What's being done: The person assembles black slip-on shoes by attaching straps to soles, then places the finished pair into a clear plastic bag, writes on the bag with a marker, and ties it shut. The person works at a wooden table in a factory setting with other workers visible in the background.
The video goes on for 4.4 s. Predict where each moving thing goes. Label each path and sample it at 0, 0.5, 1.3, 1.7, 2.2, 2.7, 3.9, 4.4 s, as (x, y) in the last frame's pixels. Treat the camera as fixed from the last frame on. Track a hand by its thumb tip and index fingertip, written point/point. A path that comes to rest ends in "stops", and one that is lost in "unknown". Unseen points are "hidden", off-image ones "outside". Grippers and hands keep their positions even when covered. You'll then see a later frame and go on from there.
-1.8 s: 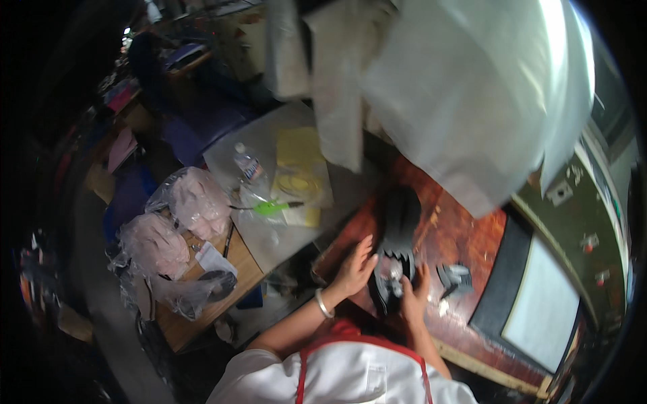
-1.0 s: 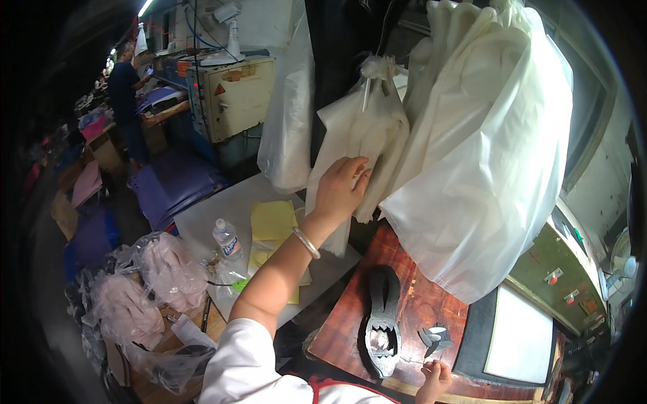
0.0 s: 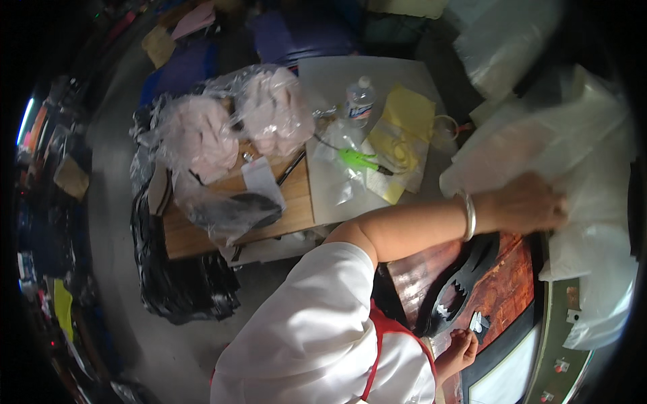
clear plastic bag: (526, 162) (506, 288) (459, 322) (456, 338) (471, 344) (471, 344) (463, 341) (465, 342)
black marker: (291, 167) (291, 167) (283, 159) (271, 135) (478, 391) (476, 390) (473, 385) (473, 385)
black marker cap: hidden hidden hidden hidden (457, 377) hidden (453, 339) (452, 341)
left hand: (550, 221)/(551, 217) (427, 344)/(432, 340) (276, 167)/(272, 165) (273, 152)/(267, 146) (448, 373)/(459, 366) (454, 388)/(442, 387) (438, 350)/(458, 339) (438, 351)/(457, 341)
right hand: (471, 334)/(465, 330) (480, 284)/(478, 267) (476, 363)/(483, 359) (471, 381)/(478, 388) (466, 393)/(477, 375) (479, 384)/(477, 381) (466, 371)/(469, 370) (467, 372)/(471, 371)

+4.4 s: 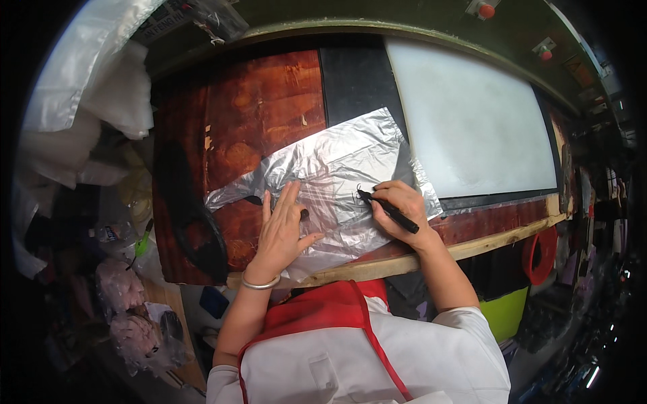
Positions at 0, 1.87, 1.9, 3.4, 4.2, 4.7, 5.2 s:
black marker: (390, 211) (407, 195) (407, 195) (414, 199) (418, 187) stops
black marker cap: (304, 214) (292, 218) stops
left hand: (317, 235)/(303, 211) (308, 242)/(294, 213) stops
right hand: (378, 201)/(379, 195) (386, 195)/(388, 190) (386, 195)/(388, 191) (390, 198)/(392, 195) (393, 189)/(396, 185) (395, 191)/(397, 187) (394, 188)/(396, 180)

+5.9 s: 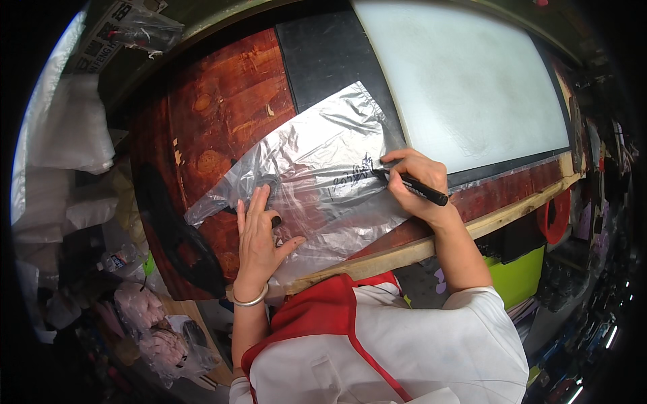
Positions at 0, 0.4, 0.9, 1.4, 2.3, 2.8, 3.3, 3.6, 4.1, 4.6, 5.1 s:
black marker: (412, 186) (410, 186) (410, 175) (416, 177) (406, 213) (396, 223) (398, 215) (412, 213) (404, 230) (408, 226) (418, 231)
right hand: (393, 170)/(396, 171) (395, 169)/(400, 173) (388, 163)/(392, 161) (395, 164)/(399, 162) (381, 205)/(384, 201) (375, 211)/(376, 206) (379, 206)/(383, 203) (392, 202)/(394, 202) (385, 219)/(389, 217) (388, 217)/(392, 213) (400, 218)/(403, 220)

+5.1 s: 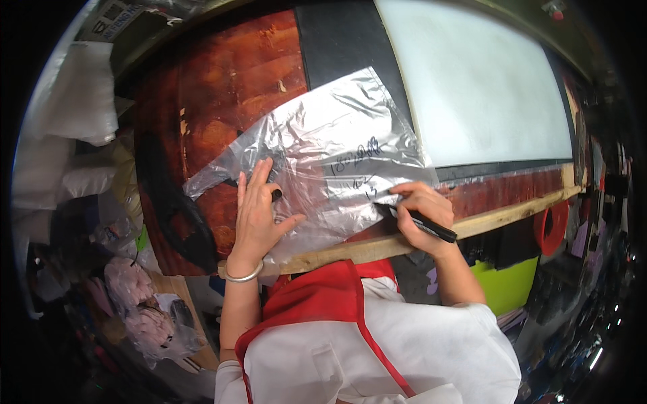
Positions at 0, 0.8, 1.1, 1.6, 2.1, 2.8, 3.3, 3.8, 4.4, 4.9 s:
stack of black sole-shaped cutouts: (172, 204) (172, 204) (172, 204) (172, 204) (172, 204) (172, 204) (172, 204) (178, 202) (209, 172) (199, 173)
clear plastic bag: (318, 159) (312, 144) (312, 144) (328, 157) (333, 163) (351, 158) (331, 241) (404, 188) (387, 197) (361, 197)
black marker: (420, 220) (329, 261) (260, 269) (164, 272) (154, 278) (154, 278) (154, 278) (154, 278) (154, 278) hidden
black marker cap: (276, 194) (295, 264) (261, 272) hidden hidden hidden hidden hidden hidden hidden
left hand: (297, 216)/(279, 192) (293, 277)/(284, 257) (252, 285)/(253, 274) (171, 269)/(173, 274) (215, 250)/(210, 240) (292, 220)/(301, 215) (203, 214)/(234, 219) (171, 204)/(154, 209) (196, 150)/(186, 152) (191, 147)/(197, 131)
right hand: (402, 205)/(406, 207) (309, 233)/(318, 236) (259, 268)/(262, 254) (287, 229)/(292, 226) (295, 197)/(305, 196) (390, 172)/(377, 174) (425, 316)/(425, 311) (468, 186)/(466, 142) (445, 191)/(462, 162) (410, 204)/(424, 165)

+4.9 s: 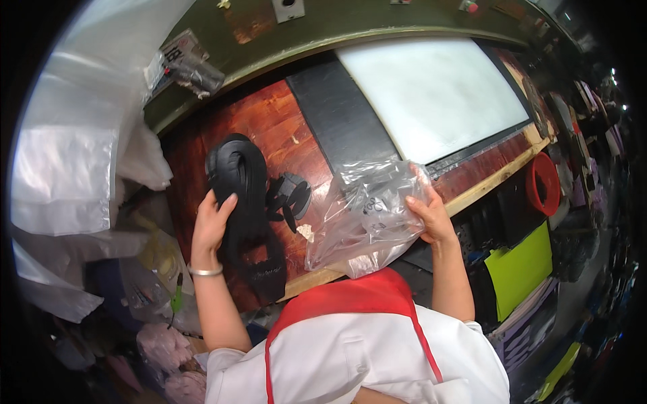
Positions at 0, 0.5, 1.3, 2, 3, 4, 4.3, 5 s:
stack of black sole-shaped cutouts: (246, 214) (343, 225) (345, 179) (307, 199) (318, 158) (352, 157) (346, 157) (346, 157)
clear plastic bag: (372, 214) (375, 154) (397, 154) (315, 111) (316, 112) (352, 166) (350, 162) (347, 162)
bunch of small black cut pieces: (288, 197) (288, 197) (288, 197) (288, 197) (288, 197) (288, 197) (288, 197) (301, 188)
left hand: (235, 195)/(235, 183) (327, 233)/(335, 177) (324, 201)/(316, 141) (251, 161)/(263, 131) (261, 141)/(260, 120) (317, 130)/(295, 139) (273, 192)/(277, 182) (315, 193)/(294, 172)
right hand: (410, 197)/(410, 169) (414, 206)/(391, 163) (388, 231)/(380, 191) (404, 198)/(415, 197) (377, 201)/(383, 183) (375, 243)/(402, 210) (432, 222)/(433, 213) (439, 170)/(426, 145)

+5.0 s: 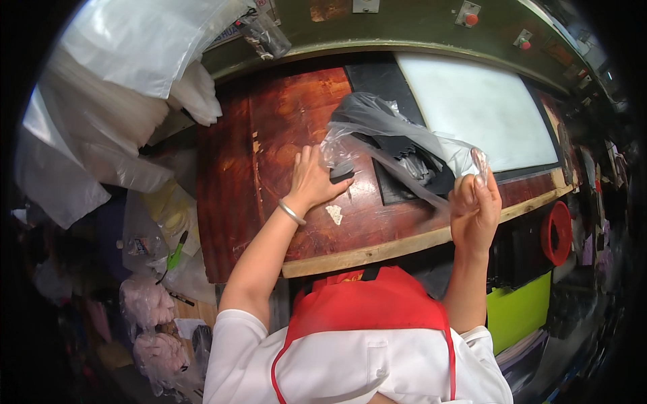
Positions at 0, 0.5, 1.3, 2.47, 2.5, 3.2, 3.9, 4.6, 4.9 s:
stack of black sole-shaped cutouts: (389, 146) (389, 146) (389, 146) (383, 140) (381, 143) (285, 206) (347, 197) (386, 156) (391, 172)
clear plastic bag: (396, 149) (398, 145) (405, 149) (406, 127) (404, 133) (291, 213) (343, 197) (374, 160) (384, 173)
bunch of small black cut pieces: (339, 170) (336, 194) hidden (430, 125) (424, 125) hidden hidden hidden hidden
clear bag of dark shoe parts: (200, 348) (200, 348) (200, 348) (200, 348) (200, 348) (200, 348) (200, 348) (207, 356) (216, 354)
left hand: (349, 180)/(333, 155) (337, 203)/(329, 192) (393, 195)/(401, 186) (270, 137)/(273, 128) (265, 145)/(270, 136) (399, 260)/(386, 216) (219, 315)/(215, 313) (187, 364)/(192, 378) (201, 373)/(211, 382)
right hand: (481, 175)/(471, 151) (480, 196)/(468, 157) (463, 199)/(470, 161) (527, 121)/(522, 128) (529, 115)/(524, 123) (388, 251)/(404, 234) (349, 125)/(355, 145) (358, 81)/(367, 97) (381, 89)/(399, 114)

